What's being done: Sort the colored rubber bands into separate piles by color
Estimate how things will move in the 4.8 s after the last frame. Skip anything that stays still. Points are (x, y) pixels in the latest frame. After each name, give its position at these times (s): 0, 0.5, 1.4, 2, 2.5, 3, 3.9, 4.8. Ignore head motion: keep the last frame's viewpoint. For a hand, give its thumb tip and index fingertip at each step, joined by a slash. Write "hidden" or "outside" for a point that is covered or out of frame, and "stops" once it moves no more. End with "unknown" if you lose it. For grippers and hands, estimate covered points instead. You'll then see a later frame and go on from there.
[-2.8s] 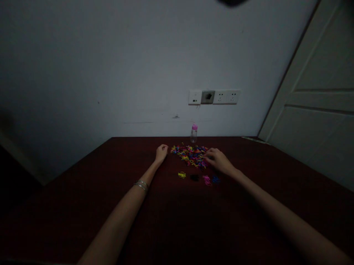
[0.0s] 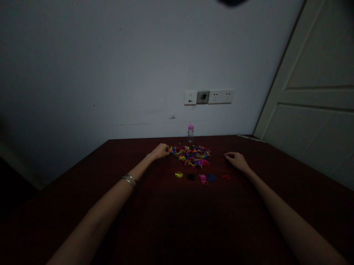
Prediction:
yellow rubber band: hidden hidden (176, 150) (176, 153) (177, 165) (174, 176) stops
left hand: (168, 154)/(169, 155) (170, 156)/(170, 156) (175, 149)/(176, 151) (175, 151)/(176, 152) (176, 165)/(177, 163) (176, 168)/(177, 167) (164, 146)/(167, 148) (166, 149)/(168, 151)
right hand: (226, 157)/(224, 156) (226, 157)/(224, 156) (226, 157)/(224, 156) (226, 157)/(224, 156) (226, 157)/(224, 156) (226, 157)/(224, 156) (226, 157)/(223, 156) (201, 171)/(197, 163)

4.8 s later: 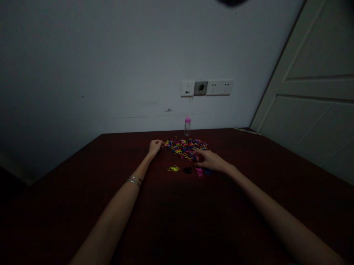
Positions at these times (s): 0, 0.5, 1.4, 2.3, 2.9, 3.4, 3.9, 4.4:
black rubber band: hidden (194, 157) (187, 167) hidden hidden hidden hidden hidden
pink rubber band: hidden hidden hidden hidden (192, 154) (191, 153) (188, 149) (185, 145)
left hand: (162, 143)/(164, 145) (162, 143)/(164, 145) (162, 143)/(164, 145) (186, 152)/(187, 153) (191, 158)/(191, 157) (190, 156)/(191, 157) (186, 149)/(188, 149) (181, 147)/(181, 148)
right hand: (197, 164)/(193, 157) (199, 162)/(192, 154) (191, 169)/(183, 161) (222, 150)/(219, 148) stops

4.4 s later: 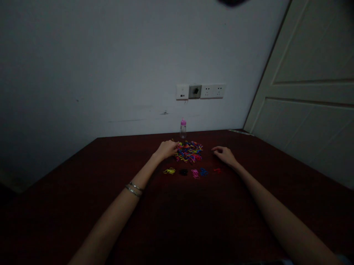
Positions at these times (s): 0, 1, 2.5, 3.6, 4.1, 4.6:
pink rubber band: (181, 147) (193, 172) hidden hidden hidden hidden
red rubber band: hidden hidden (199, 156) (218, 169) hidden hidden
left hand: (177, 149)/(177, 150) (192, 171)/(193, 171) (157, 141)/(157, 144) (158, 143)/(159, 146) (161, 142)/(162, 146) (194, 158)/(194, 158)
right hand: (215, 152)/(212, 151) (215, 152)/(212, 151) (201, 157)/(200, 157) (220, 168)/(219, 169) (221, 152)/(220, 155) (221, 151)/(222, 157)

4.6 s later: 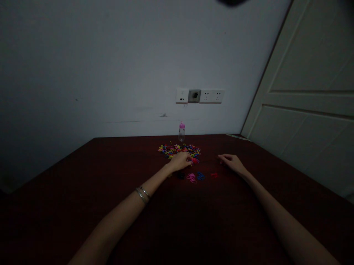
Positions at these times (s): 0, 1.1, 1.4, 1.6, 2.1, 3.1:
red rubber band: (194, 160) (195, 160) (200, 158) (211, 166) (215, 173) hidden
left hand: (191, 162)/(192, 162) (193, 159)/(192, 161) (198, 159)/(198, 160) (207, 165)/(208, 166) (211, 171)/(212, 170) (143, 143)/(146, 145)

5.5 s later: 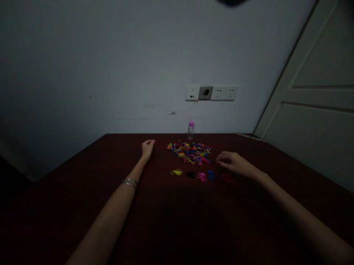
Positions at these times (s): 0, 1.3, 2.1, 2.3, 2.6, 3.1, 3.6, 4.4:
yellow rubber band: hidden hidden (177, 149) (175, 153) (175, 165) hidden hidden hidden
right hand: (219, 162)/(216, 162) (230, 159)/(229, 157) (230, 159)/(228, 157) (230, 159)/(229, 157) (230, 159)/(228, 156) (231, 159)/(229, 157) (231, 159)/(228, 156) (216, 158)/(211, 155)

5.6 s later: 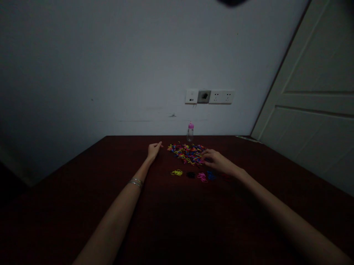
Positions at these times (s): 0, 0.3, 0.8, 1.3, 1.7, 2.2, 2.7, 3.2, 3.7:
pink rubber band: (201, 161) (200, 174) hidden hidden hidden hidden hidden hidden hidden
left hand: (162, 142)/(162, 147) (162, 142)/(163, 147) (169, 145)/(169, 148) (184, 160)/(187, 161) (188, 163)/(190, 163) (187, 161)/(188, 161) (187, 162)/(190, 162) (187, 161)/(190, 162) (187, 158)/(190, 159)
right hand: (203, 162)/(202, 164) (204, 173)/(202, 174) (220, 160)/(217, 160) (213, 165)/(208, 164) (209, 165)/(204, 164) (219, 161)/(215, 161) stops

